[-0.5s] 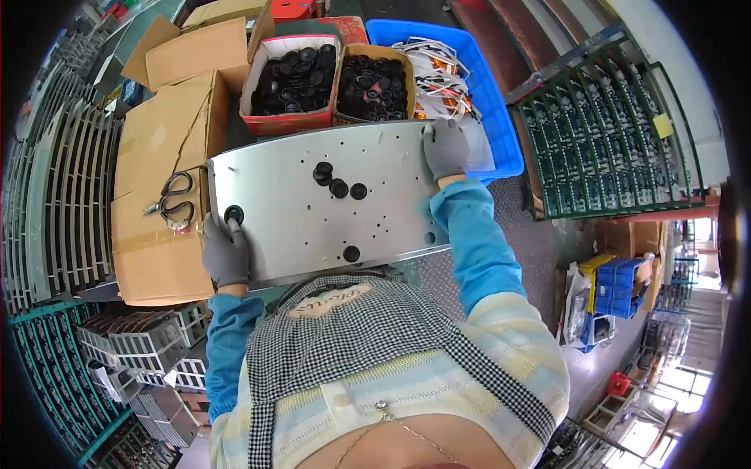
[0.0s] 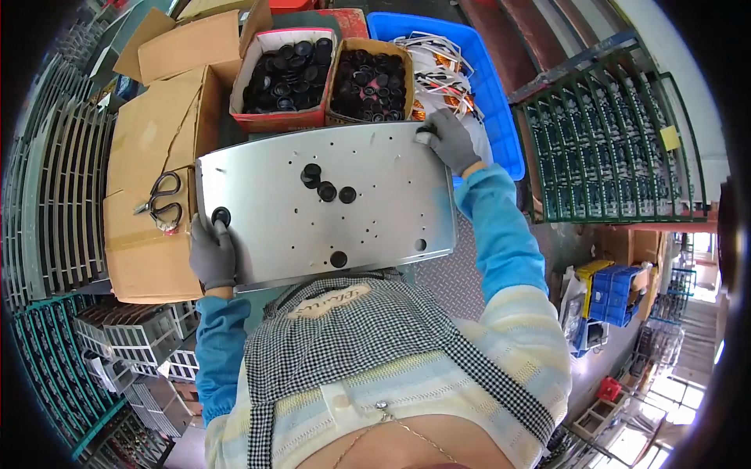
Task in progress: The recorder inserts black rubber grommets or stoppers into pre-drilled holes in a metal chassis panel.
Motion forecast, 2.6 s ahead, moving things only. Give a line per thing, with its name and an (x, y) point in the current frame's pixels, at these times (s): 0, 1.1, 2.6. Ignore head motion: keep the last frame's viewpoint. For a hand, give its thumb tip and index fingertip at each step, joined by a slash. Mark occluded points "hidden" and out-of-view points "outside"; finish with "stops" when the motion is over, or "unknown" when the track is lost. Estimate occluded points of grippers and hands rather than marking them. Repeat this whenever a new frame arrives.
round black rubber grommet: (347, 195) (350, 195) (415, 241)
right hand: (422, 138)/(429, 126) (360, 194)/(357, 183) (426, 235)/(423, 225)

